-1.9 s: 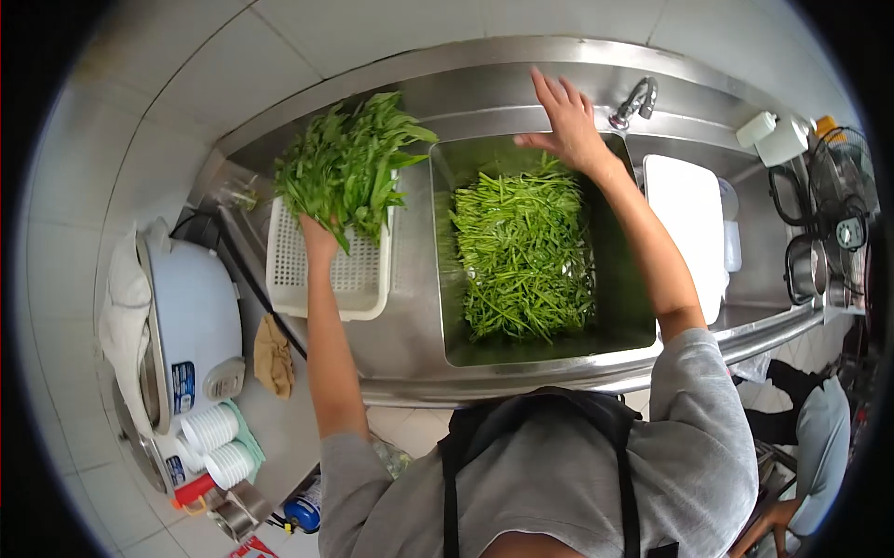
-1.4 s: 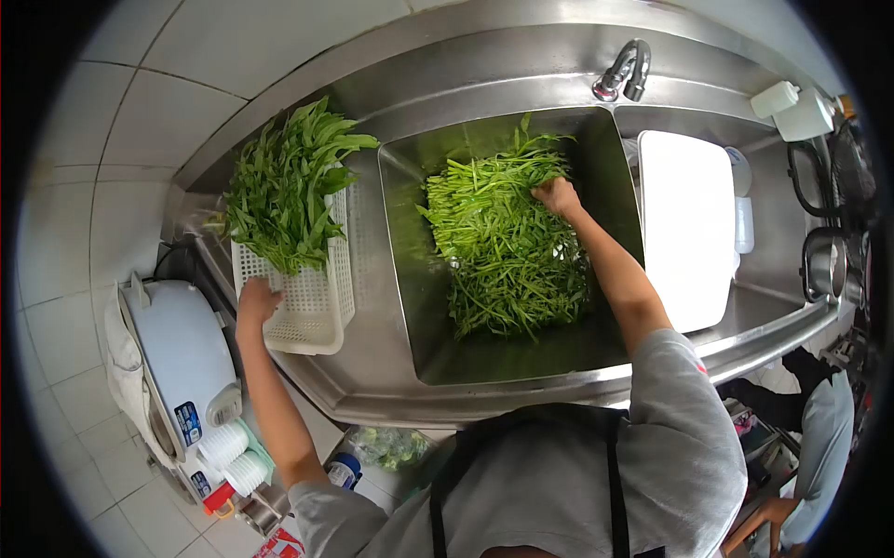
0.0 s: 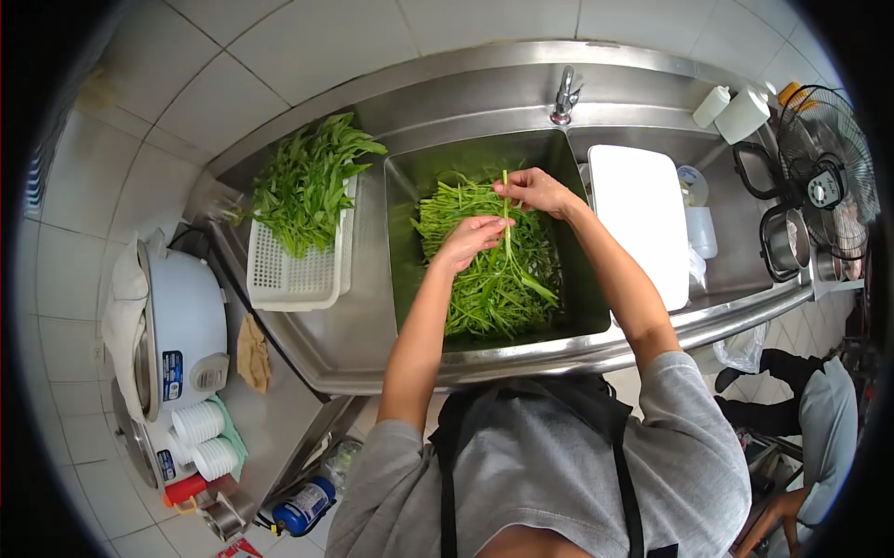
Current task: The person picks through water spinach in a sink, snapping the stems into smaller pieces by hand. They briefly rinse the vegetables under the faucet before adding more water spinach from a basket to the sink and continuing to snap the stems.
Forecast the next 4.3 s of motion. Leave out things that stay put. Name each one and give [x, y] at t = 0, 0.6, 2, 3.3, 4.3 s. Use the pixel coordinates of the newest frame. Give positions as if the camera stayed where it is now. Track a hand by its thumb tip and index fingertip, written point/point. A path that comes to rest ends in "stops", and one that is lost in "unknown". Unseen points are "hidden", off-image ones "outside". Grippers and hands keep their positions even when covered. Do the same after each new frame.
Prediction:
single water spinach stem: [507, 230] [501, 233] [488, 254] hidden hidden
bundle of water spinach stalks: hidden hidden hidden [490, 200] [498, 175]
left hand: [504, 222]/[512, 223] [501, 229]/[499, 235] [486, 255]/[490, 259] [438, 277]/[440, 279] [439, 252]/[439, 252]
right hand: [496, 189]/[506, 201] [498, 199]/[507, 212] [488, 231]/[492, 240] [464, 210]/[459, 194] [480, 172]/[485, 164]

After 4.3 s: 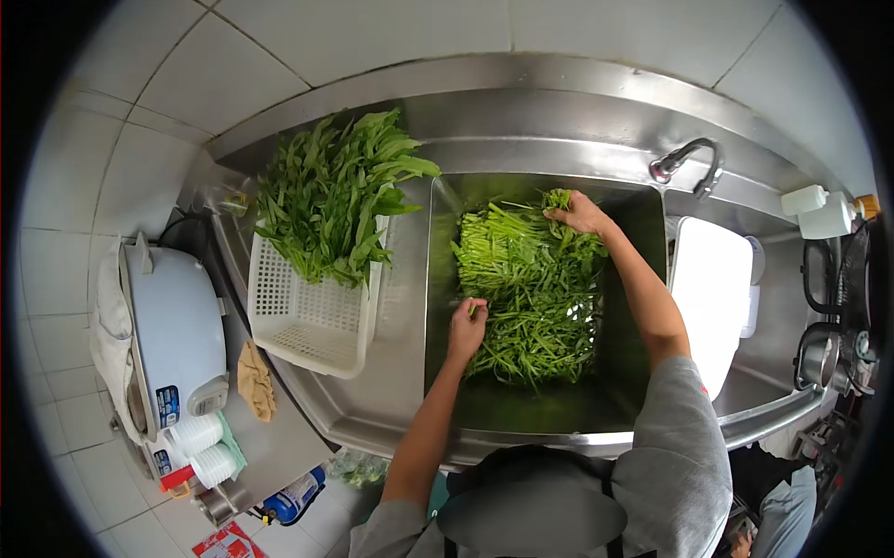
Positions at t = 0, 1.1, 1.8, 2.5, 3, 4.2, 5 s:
bundle of water spinach stalks: [570, 220] [616, 209] [635, 219] [624, 250] [620, 269] [621, 270] [603, 312]
left hand: [484, 305]/[483, 302] [546, 252]/[544, 267] [521, 317]/[517, 321] [586, 275]/[572, 258] [579, 238]/[560, 220] [548, 256]/[545, 274] [575, 329]/[560, 322]
right hand: [550, 213]/[556, 200] [610, 177]/[610, 170] [637, 174]/[636, 161] [622, 233]/[602, 198] [617, 257]/[592, 220] [588, 245]/[591, 242] [591, 272]/[587, 278]

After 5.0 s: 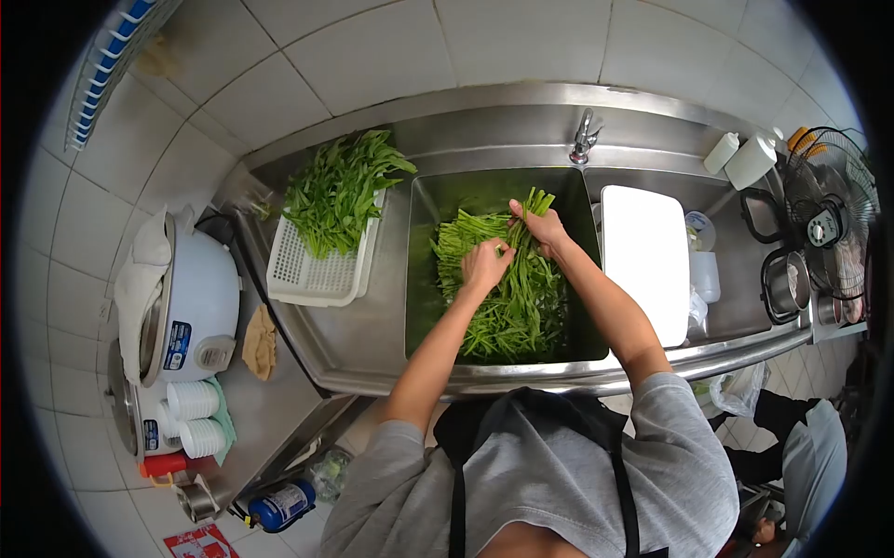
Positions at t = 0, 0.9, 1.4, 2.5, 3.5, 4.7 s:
bundle of water spinach stalks: [531, 234] [534, 235] [535, 246] [522, 285] [517, 248] [529, 249]
left hand: [514, 253]/[504, 254] [493, 257]/[482, 258] [495, 253]/[489, 256] [503, 291]/[496, 293] [498, 262]/[503, 273] [496, 265]/[498, 271]
right hand: [512, 202]/[515, 214] [507, 216]/[519, 219] [510, 228]/[519, 233] [493, 258]/[502, 264] [490, 234]/[498, 241] [502, 229]/[517, 240]

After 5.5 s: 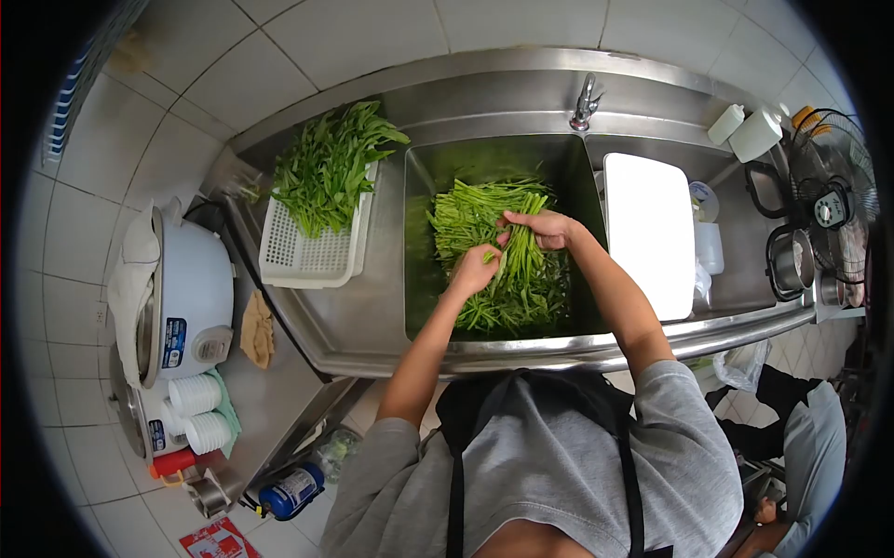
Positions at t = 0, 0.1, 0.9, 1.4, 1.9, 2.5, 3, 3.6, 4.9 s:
bundle of water spinach stalks: [524, 240] [523, 239] [537, 223] [532, 223] [549, 214] [532, 224] [521, 224] [526, 231] [538, 224]
left hand: [497, 261]/[495, 256] [497, 259]/[495, 255] [488, 242]/[483, 246] [502, 230]/[499, 232] [448, 227]/[443, 228] [504, 226]/[495, 227] [475, 214]/[471, 216] [491, 221]/[478, 220] [516, 250]/[506, 249]
right hand: [507, 215]/[500, 227] [509, 213]/[499, 224] [511, 205]/[514, 212] [505, 210]/[507, 213] [526, 188]/[527, 197] [503, 210]/[507, 214] [495, 203]/[499, 201] [497, 213]/[501, 214] [527, 183]/[526, 197]

